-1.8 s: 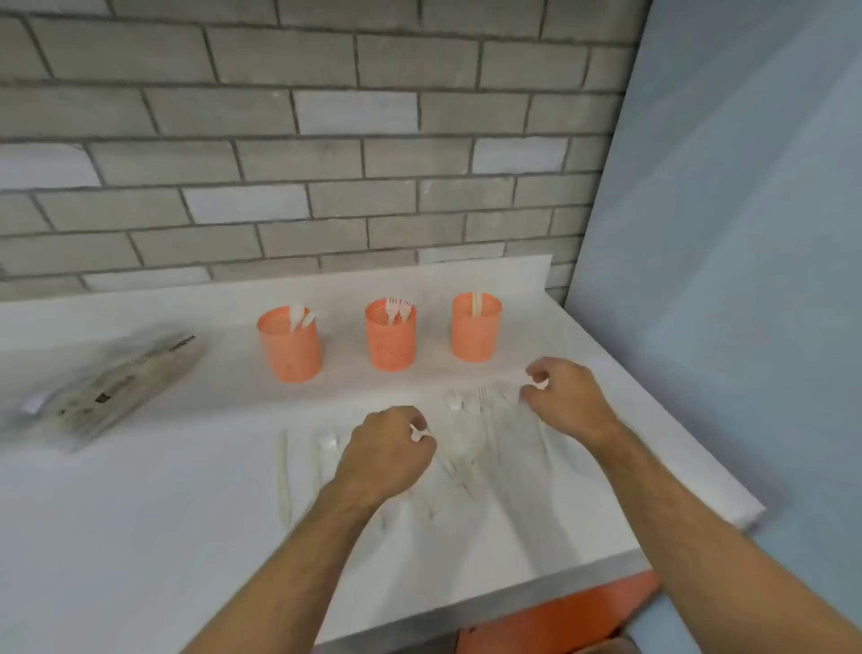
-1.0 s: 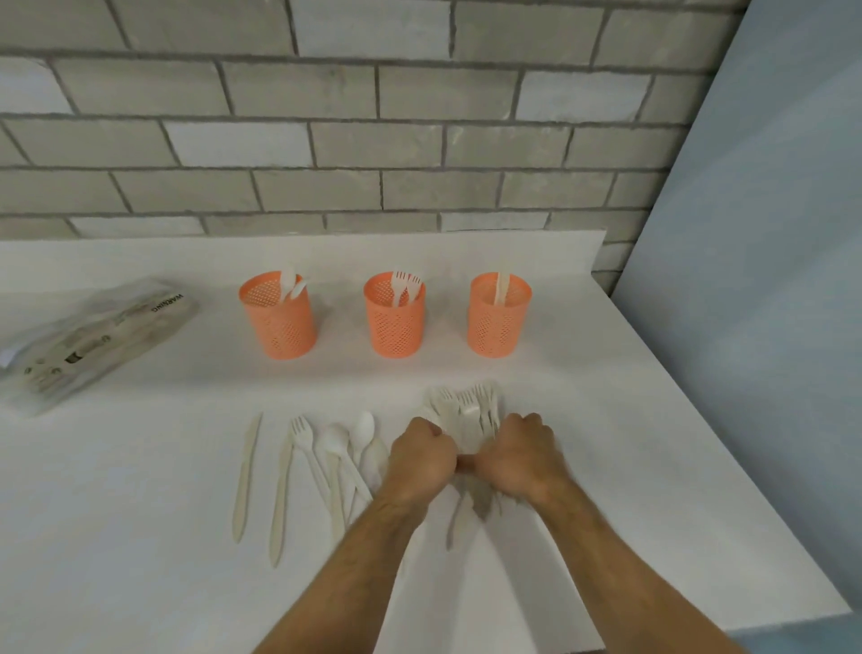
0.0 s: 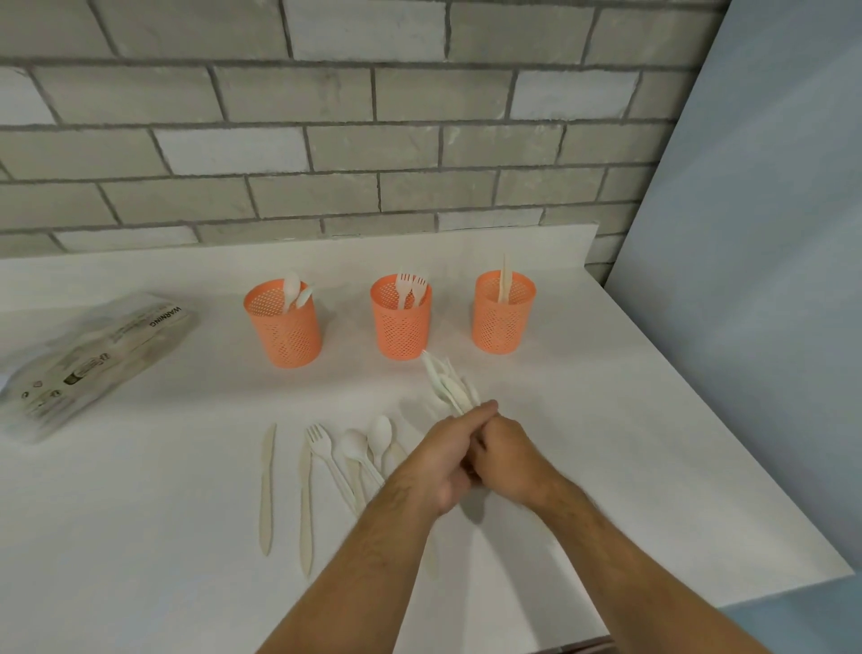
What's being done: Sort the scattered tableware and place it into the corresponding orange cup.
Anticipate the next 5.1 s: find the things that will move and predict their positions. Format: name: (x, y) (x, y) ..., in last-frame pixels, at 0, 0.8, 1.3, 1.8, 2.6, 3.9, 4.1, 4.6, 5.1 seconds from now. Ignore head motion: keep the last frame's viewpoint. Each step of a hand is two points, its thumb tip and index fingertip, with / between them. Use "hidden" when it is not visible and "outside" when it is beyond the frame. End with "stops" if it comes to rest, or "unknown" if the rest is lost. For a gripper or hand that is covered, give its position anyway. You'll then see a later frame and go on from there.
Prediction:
bunch of white plastic cutlery: (458, 402) (373, 412) (271, 362) (278, 339) (351, 339) (323, 332) (320, 336) stops
white plastic spoon: hidden (405, 372) (286, 239) hidden hidden hidden hidden hidden hidden
white plastic forks: hidden hidden hidden hidden (372, 320) (338, 301) (346, 297) (406, 245) (381, 278)
left hand: (493, 400)/(501, 415) (387, 367)/(415, 394) (302, 346)/(303, 366) (310, 324)/(316, 344) (379, 333)/(397, 345) (361, 326)/(378, 338) (353, 325)/(372, 339) (339, 326)/(348, 334) (331, 312)/(342, 319)
right hand: (470, 436)/(458, 429) (402, 382)/(400, 390) (284, 243)/(289, 244) (294, 305)/(296, 320) (358, 324)/(375, 339) (339, 308)/(344, 321) (342, 307)/(357, 329) (404, 259)/(402, 261) (353, 356)/(361, 372)

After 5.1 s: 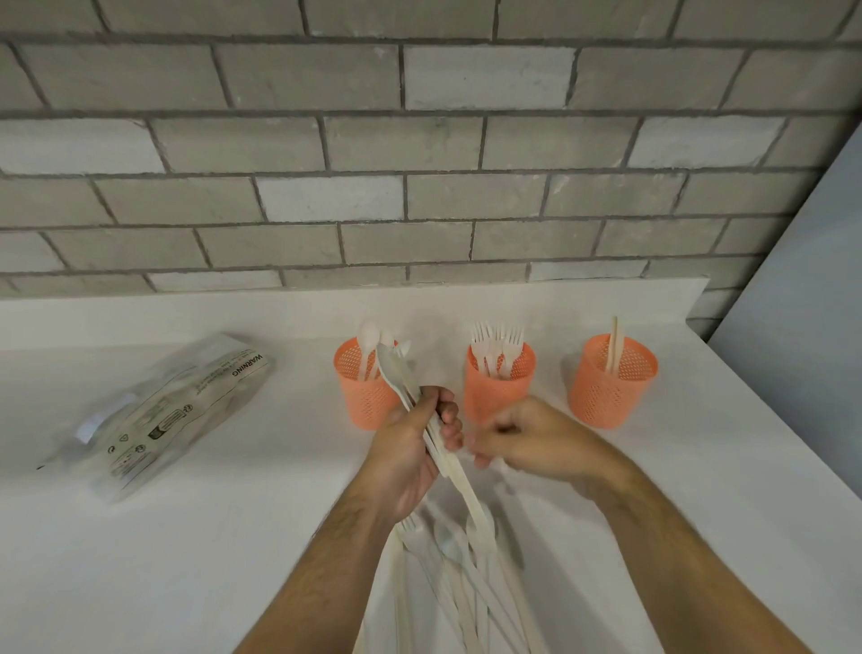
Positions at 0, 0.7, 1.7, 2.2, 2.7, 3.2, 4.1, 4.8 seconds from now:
bunch of white plastic cutlery: (426, 421) (459, 414) (494, 404) (507, 394) hidden hidden hidden hidden
bunch of white knives, spoons and a fork: (458, 583) (458, 583) (458, 583) (458, 583) (458, 583) (458, 583) (458, 583) (442, 563)
white plastic knives: hidden (480, 426) (608, 327) (618, 346) hidden hidden hidden hidden
white plastic fork: hidden hidden hidden (515, 384) (520, 318) (486, 353) hidden hidden
white plastic spoon: hidden hidden hidden (497, 387) (473, 390) (436, 378) (379, 351) hidden
left hand: (438, 388)/(453, 399) (481, 401)/(500, 385) (517, 398)/(539, 396) (522, 392)/(542, 393) (496, 399)/(509, 403) (440, 391)/(457, 402) (348, 396)/(343, 358) (343, 577)/(340, 591)
right hand: (466, 445)/(473, 464) (478, 435)/(478, 433) (602, 339)/(621, 365) (641, 327)/(629, 326) (521, 316)/(518, 324) (493, 343)/(482, 347) (398, 326)/(395, 321) (416, 618)/(477, 608)

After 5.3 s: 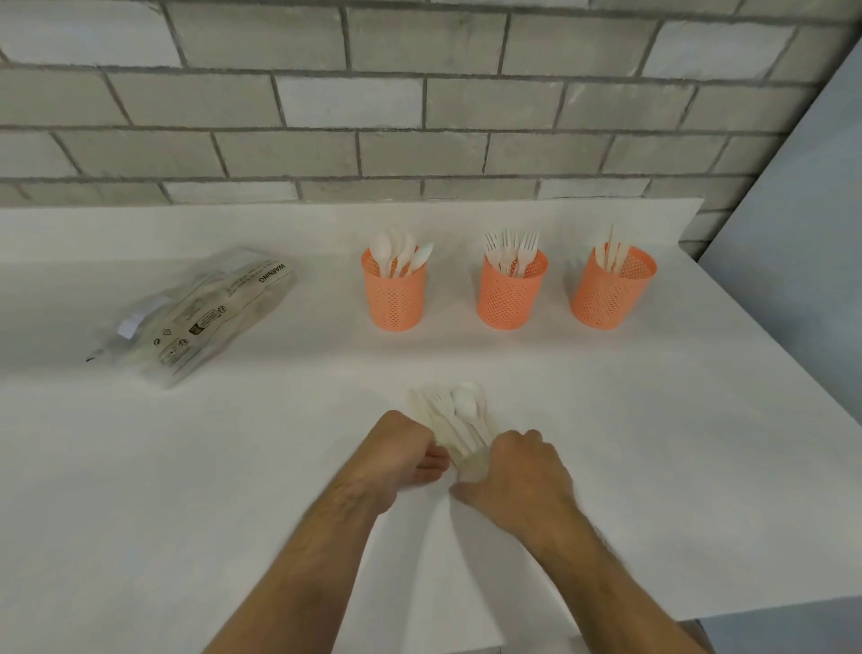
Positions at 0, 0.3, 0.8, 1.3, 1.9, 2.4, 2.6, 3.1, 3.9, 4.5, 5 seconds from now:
bunch of white knives, spoons and a fork: (458, 432) (470, 424) (462, 417) (458, 408) (438, 391) (433, 391) (426, 365) (461, 342) (503, 329) (411, 320) (392, 322)
white plastic knife: hidden hidden hidden hidden hidden (460, 373) (488, 297) (627, 200) hidden hidden hidden
white plastic spoons: hidden hidden hidden hidden hidden hidden hidden hidden (535, 305) (467, 200) (406, 239)
white plastic fork: hidden hidden hidden hidden hidden hidden hidden hidden hidden (405, 297) (375, 298)
left hand: (427, 444)/(441, 449) (446, 450)/(455, 452) (464, 450)/(473, 452) (462, 450)/(474, 450) (465, 388)/(480, 396) (452, 375)/(471, 376) (445, 356)/(458, 359) (494, 320)/(502, 323) (544, 307)/(560, 313) (436, 313)/(451, 329) (407, 315)/(421, 324)
right hand: (449, 482)/(493, 461) (469, 458)/(495, 456) (491, 454)/(482, 457) (492, 447)/(485, 434) (451, 426)/(435, 409) (459, 387)/(460, 398) (487, 319)/(488, 320) (622, 215)/(617, 221) (533, 296)/(534, 313) (460, 200)/(463, 217) (415, 213)/(423, 210)

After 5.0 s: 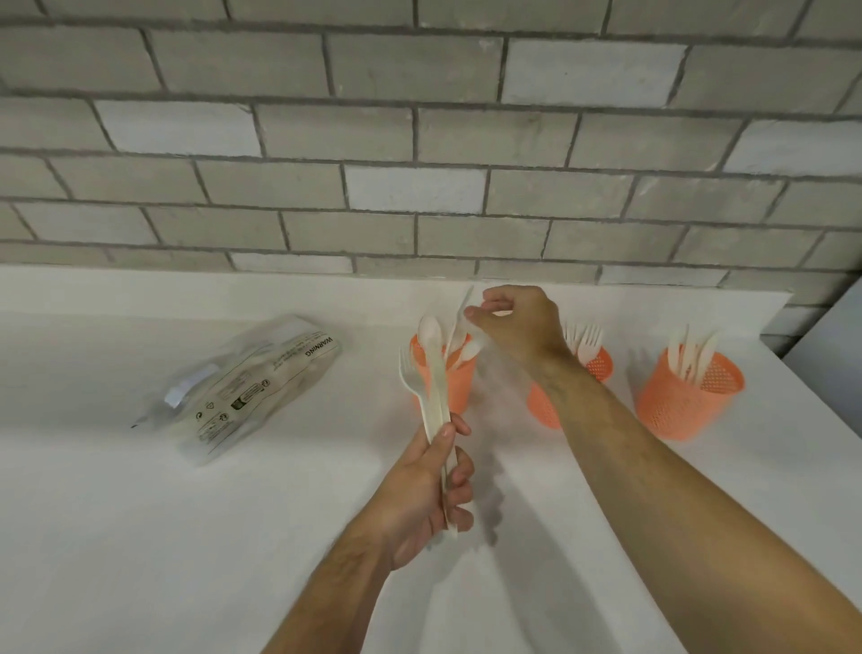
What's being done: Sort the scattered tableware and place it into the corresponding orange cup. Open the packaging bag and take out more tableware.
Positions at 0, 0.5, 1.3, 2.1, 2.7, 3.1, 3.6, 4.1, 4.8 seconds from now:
bunch of white knives, spoons and a fork: (435, 411) (488, 429) hidden hidden hidden hidden hidden hidden hidden
translucent zip bag: (246, 387) (246, 387) (246, 387) (246, 387) (246, 387) (246, 387) (246, 387) (251, 371) (256, 424)
white plastic spoons: (458, 328) (444, 345) (444, 345) (444, 345) (444, 345) (444, 345) hidden hidden hidden
pair of cream plastic knives: hidden (498, 416) (672, 353) (717, 350) (717, 350) (717, 350) hidden hidden hidden
white plastic fork: (423, 402) (476, 414) (578, 413) (626, 331) (586, 348) (599, 355) hidden hidden hidden
left hand: (456, 425)/(471, 437) (501, 430)/(528, 447) (594, 427)/(612, 423) (625, 360)/(646, 365) (514, 468)/(525, 450) (515, 467)/(526, 454) (337, 435)/(333, 408) (271, 422)/(238, 361) (274, 444)/(282, 397)
right hand: (471, 308)/(480, 303) (493, 422)/(484, 422) (659, 365)/(658, 371) (644, 359)/(636, 355) (597, 330)/(592, 321) (617, 351)/(615, 352) (384, 378)/(376, 367) (275, 347)/(306, 342) (316, 405)/(306, 402)

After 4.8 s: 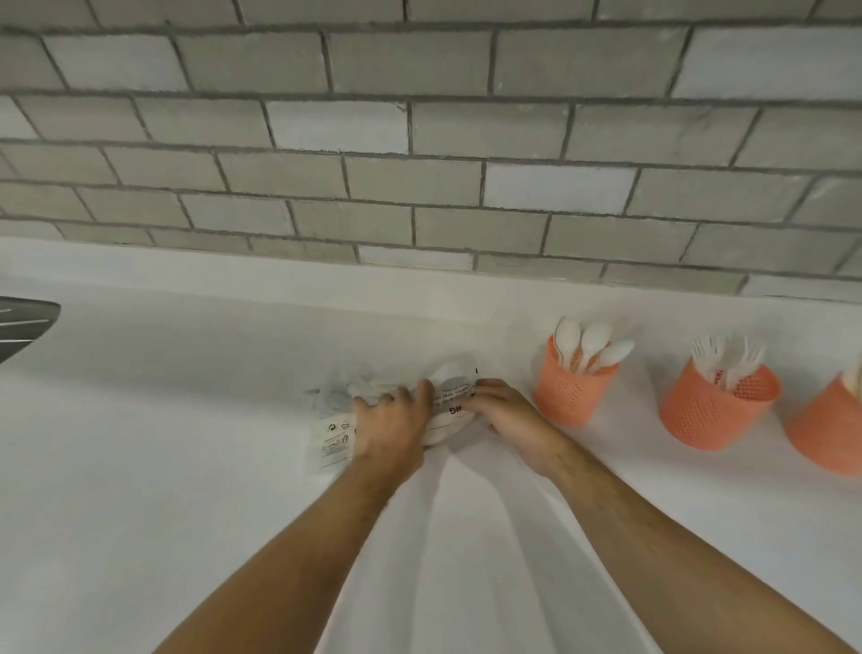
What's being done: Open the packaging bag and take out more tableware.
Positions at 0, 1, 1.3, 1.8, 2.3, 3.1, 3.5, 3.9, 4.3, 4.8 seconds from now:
translucent zip bag: (393, 411) (464, 508) (479, 524) (527, 487) (542, 468) (481, 466) (479, 476) (449, 451) (445, 489) (444, 523)
handful of cream plastic cutlery: hidden hidden hidden (450, 576) (553, 598) (470, 575) (473, 561) (488, 557) hidden hidden
left hand: (409, 432)/(418, 387) (435, 462)/(388, 424) (479, 396)/(476, 347) (468, 260)/(467, 260) (444, 251)/(463, 255) (344, 244)/(347, 257) (504, 317)/(479, 335) (434, 269)/(430, 284) (486, 289)/(474, 350) (483, 374)/(484, 373)
right hand: (459, 398)/(450, 395) (527, 459)/(516, 465) (544, 456)/(523, 433) (544, 337)/(530, 325) (429, 229)/(436, 230) (595, 348)/(575, 337) (558, 322)/(527, 314) (581, 338)/(590, 333) (529, 361)/(526, 322) (500, 365)/(506, 342)

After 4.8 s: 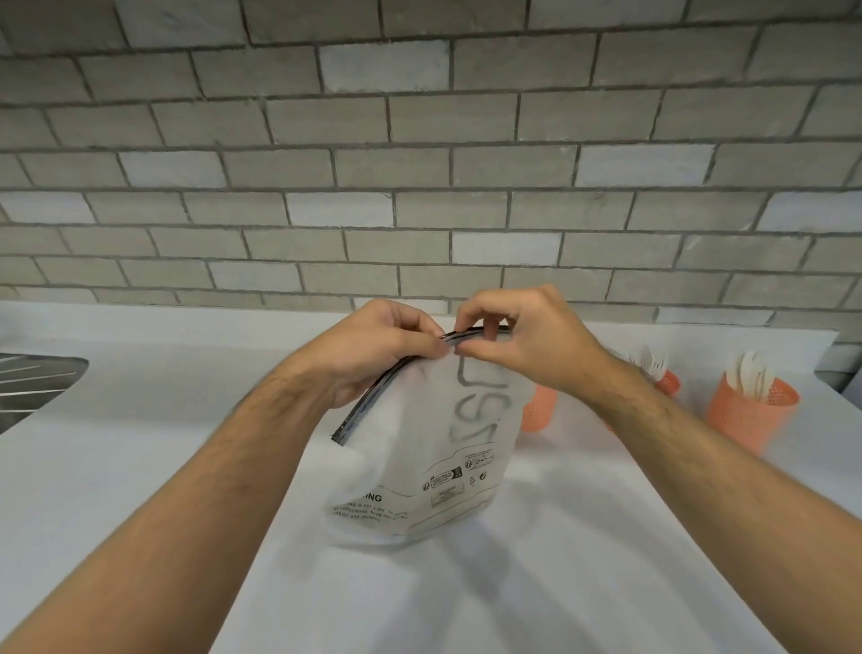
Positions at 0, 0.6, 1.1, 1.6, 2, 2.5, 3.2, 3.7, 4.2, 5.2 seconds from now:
translucent zip bag: (428, 438) (434, 445) (430, 441) (432, 438) (427, 447) (408, 392) (509, 451) (475, 459) (467, 459) (478, 461)
handful of cream plastic cutlery: hidden hidden hidden hidden hidden hidden hidden (427, 470) (431, 472) (457, 464)
left hand: (448, 353)/(448, 351) (442, 378)/(443, 358) (438, 357)/(399, 359) (443, 346)/(464, 330) (470, 351)/(475, 372) (354, 288)/(395, 248) (445, 453)/(511, 382) (411, 453)/(463, 397) (400, 454)/(431, 394) (396, 479)/(439, 397)
right hand: (459, 350)/(461, 334) (466, 338)/(473, 330) (484, 348)/(493, 344) (514, 343)/(515, 335) (520, 363)/(501, 365) (503, 312)/(502, 310) (450, 454)/(432, 454) (422, 468)/(411, 437) (431, 474)/(440, 463) (462, 480)/(471, 477)

